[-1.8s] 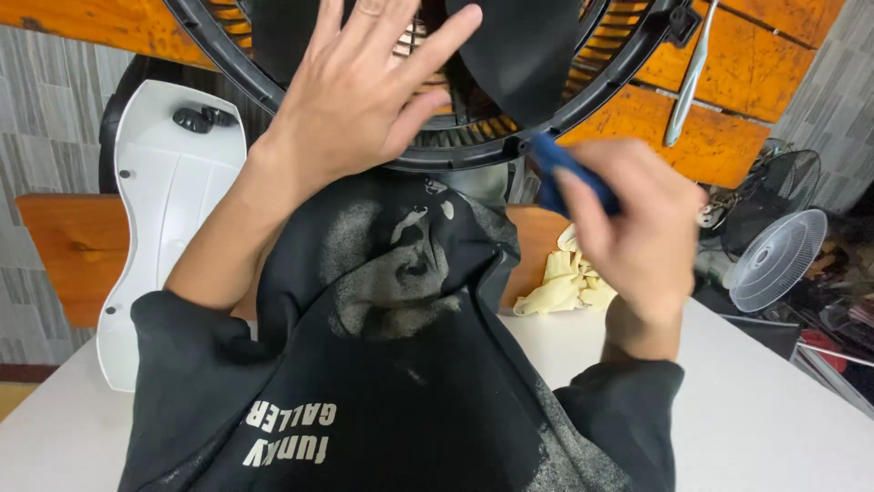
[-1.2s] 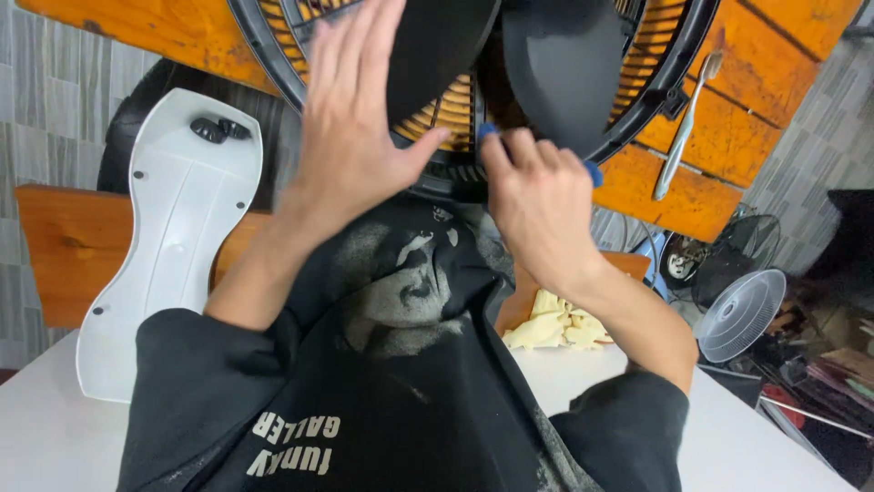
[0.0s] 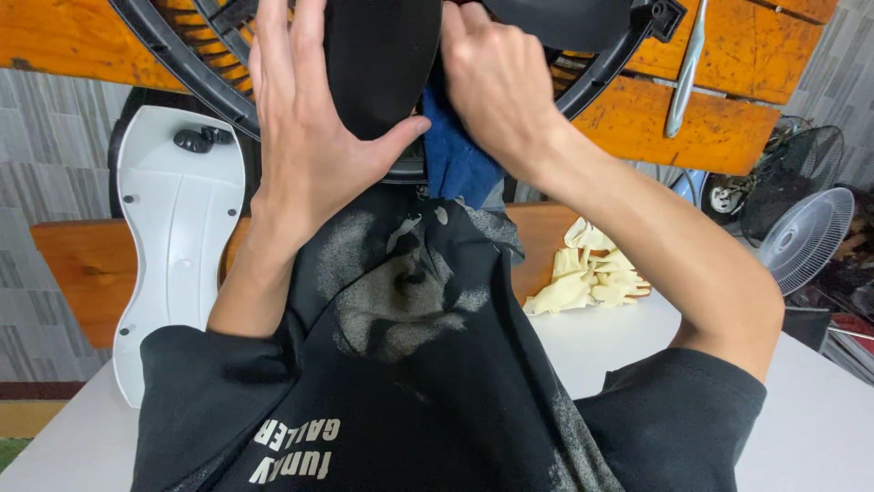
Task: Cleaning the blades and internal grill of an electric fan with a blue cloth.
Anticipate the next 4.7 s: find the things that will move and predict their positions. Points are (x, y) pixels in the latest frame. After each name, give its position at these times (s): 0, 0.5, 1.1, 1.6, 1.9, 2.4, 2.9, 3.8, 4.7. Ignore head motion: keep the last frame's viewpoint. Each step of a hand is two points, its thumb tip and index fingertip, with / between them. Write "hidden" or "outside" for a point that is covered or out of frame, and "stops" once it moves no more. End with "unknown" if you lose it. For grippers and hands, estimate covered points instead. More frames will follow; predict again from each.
black fan head with blades and grille: (403, 55) (394, 49) (388, 48) outside outside outside outside outside outside
left hand: (426, 112)/outside (421, 105)/outside (422, 108)/outside (422, 119)/outside (418, 117)/outside (416, 123)/outside (414, 119)/outside (422, 129)/outside (410, 127)/outside
right hand: (460, 39)/(454, 27) (448, 47)/(438, 39) (449, 43)/(439, 8) (439, 44)/(441, 20) (447, 53)/(451, 46) (441, 43)/(441, 24) (433, 53)/(428, 45) (450, 60)/(423, 40) (435, 53)/(424, 40)

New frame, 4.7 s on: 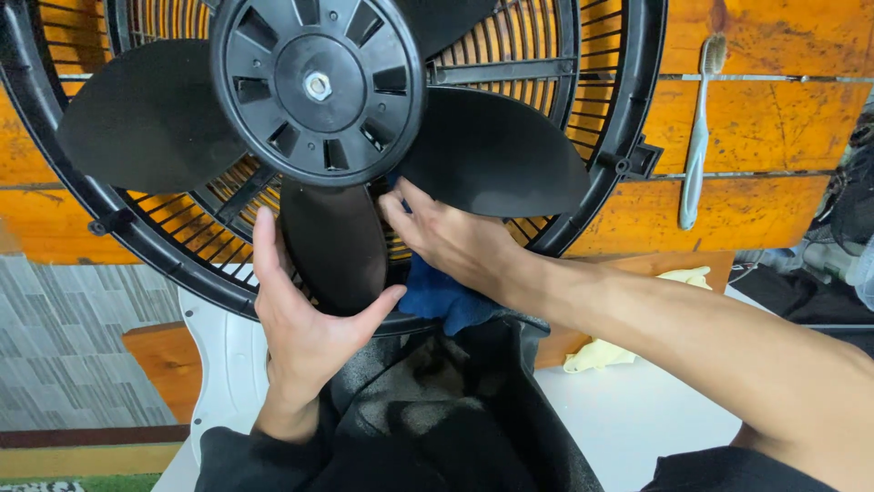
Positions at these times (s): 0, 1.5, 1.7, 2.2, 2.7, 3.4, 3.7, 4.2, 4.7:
blue cloth: (442, 295) (451, 297) (461, 299) (502, 277) (486, 290) (479, 277) (460, 280) (457, 269) (453, 278)
black fan head with blades and grille: (325, 116) (371, 238) (376, 238) (401, 235) (388, 233) (372, 244) (360, 241) (354, 233) (356, 219)
left hand: (397, 289)/(258, 216) (414, 271)/(282, 221) (408, 268)/(290, 220) (416, 259)/(323, 233) (414, 267)/(306, 222) (419, 276)/(287, 224) (420, 278)/(263, 231) (414, 273)/(257, 225) (409, 278)/(261, 224)
right hand: (416, 212)/(408, 195) (445, 260)/(440, 255) (459, 262)/(450, 254) (495, 222)/(518, 228) (470, 230)/(477, 219) (467, 185)/(457, 191) (459, 214)/(455, 209) (434, 179)/(427, 171) (438, 208)/(425, 191)

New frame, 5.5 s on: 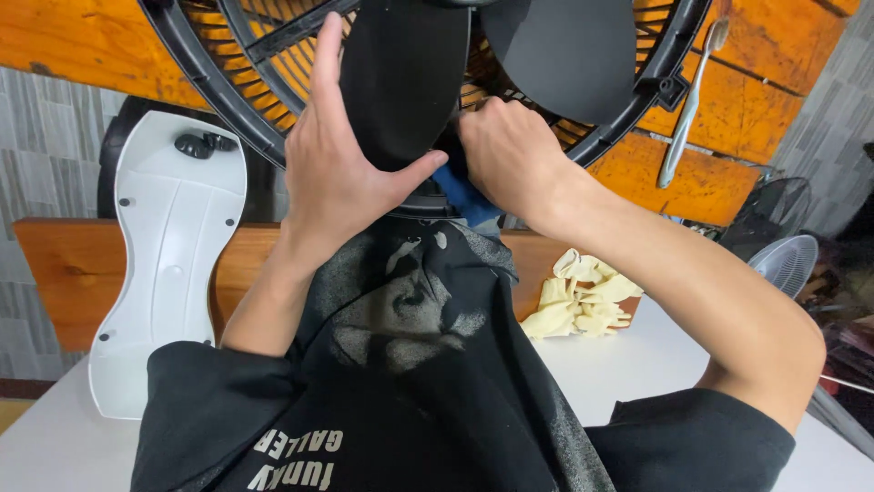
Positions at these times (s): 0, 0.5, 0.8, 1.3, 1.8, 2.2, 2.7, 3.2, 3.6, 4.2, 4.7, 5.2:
blue cloth: (464, 191) (478, 192) (475, 197) (482, 197) (491, 200) (483, 191) (513, 296) (507, 240) (514, 264) (588, 152) (474, 158) (600, 138)
black fan head with blades and grille: (423, 75) (435, 77) (435, 92) (436, 102) (433, 105) (433, 107) (420, 92) (420, 92) (420, 92) (420, 92) (449, 90) (446, 92)
left hand: (446, 149)/(331, 24) (442, 157)/(331, 29) (441, 154)/(332, 39) (446, 155)/(333, 48) (445, 150)/(338, 49) (446, 149)/(333, 50) (454, 288)/(447, 235) (488, 284)/(491, 289) (486, 262)/(478, 268) (399, 225)/(329, 178) (422, 224)/(349, 172) (429, 218)/(349, 166)
right hand: (486, 139)/(480, 140) (485, 106)/(475, 86) (491, 114)/(476, 97) (483, 109)/(476, 97) (480, 148)/(480, 141) (487, 139)/(479, 111) (536, 359)/(531, 329) (525, 319)/(498, 266) (516, 282)/(497, 272) (498, 162)/(491, 172) (484, 165)/(471, 158) (519, 157)/(529, 165)

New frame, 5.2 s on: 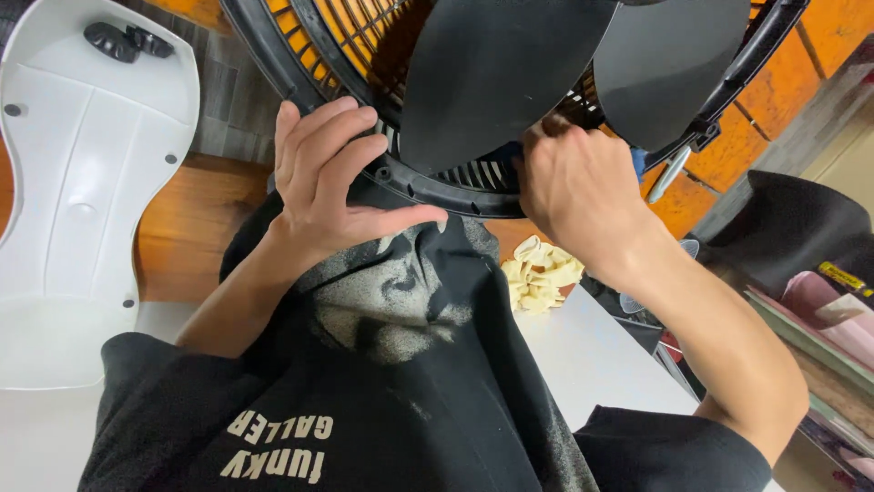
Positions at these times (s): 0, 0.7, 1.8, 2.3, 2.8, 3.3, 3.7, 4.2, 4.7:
blue cloth: (634, 161) (622, 143) (536, 132) (533, 331) (533, 282) (639, 223) (584, 234) (440, 312) (603, 169)
black fan head with blades and grille: (505, 82) (516, 84) (502, 102) (504, 63) (504, 63) (517, 42) (501, 30) (498, 58) (490, 55)
left hand: (455, 217)/(379, 146) (460, 213)/(388, 140) (444, 220)/(372, 136) (505, 329)/(491, 300) (529, 308)/(514, 281) (515, 168)/(472, 35) (521, 196)/(465, 76) (509, 197)/(454, 74) (516, 160)/(473, 37)
right hand: (545, 160)/(553, 171) (515, 147)/(551, 170) (539, 152)/(559, 144) (533, 338)/(525, 311) (526, 305)/(526, 285) (653, 206)/(651, 194) (587, 229)/(578, 220) (442, 320)/(426, 298) (599, 190)/(602, 182)

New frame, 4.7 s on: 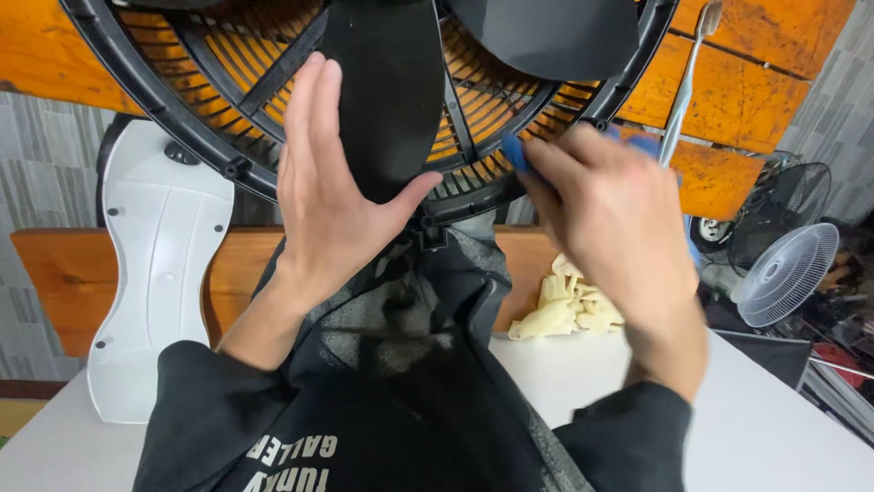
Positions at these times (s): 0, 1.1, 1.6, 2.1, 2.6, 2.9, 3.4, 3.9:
blue cloth: (522, 153) (575, 128) (567, 131) (564, 132) (580, 108) (593, 107) (568, 104) hidden
black fan head with blades and grille: (382, 82) (376, 102) (369, 111) (368, 111) (376, 124) (388, 129) (373, 126) (364, 112)
left hand: (440, 164)/(329, 72) (448, 173)/(320, 79) (443, 174)/(329, 86) (438, 173)/(324, 84) stops
right hand: (523, 174)/(527, 166) (474, 112)/(466, 114) (470, 111)/(465, 112) (470, 114)/(472, 118) (493, 138)/(510, 168) (494, 133)/(511, 152) (482, 98)/(470, 94) unknown

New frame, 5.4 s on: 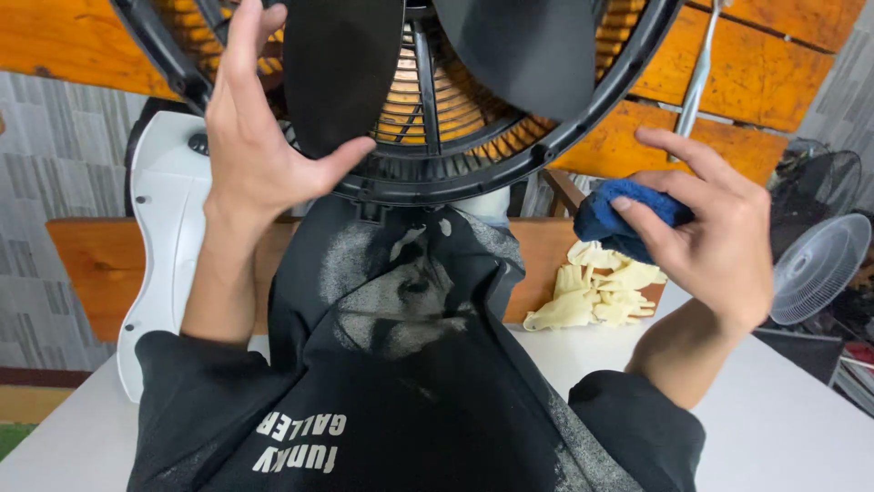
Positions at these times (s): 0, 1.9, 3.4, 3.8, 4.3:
blue cloth: (621, 216) (382, 250) (447, 197) (457, 227) (446, 192)
black fan head with blades and grille: (396, 75) (416, 60) (390, 79) (402, 78) (400, 82)
left hand: (375, 129)/(248, 10) (272, 71)/outside (379, 120)/(276, 47) (389, 127)/(274, 50) (385, 126)/(271, 53)
right hand: (616, 196)/(629, 185) (380, 256)/(384, 230) (414, 151)/(428, 158) (422, 168)/(451, 160) (421, 152)/(444, 141)

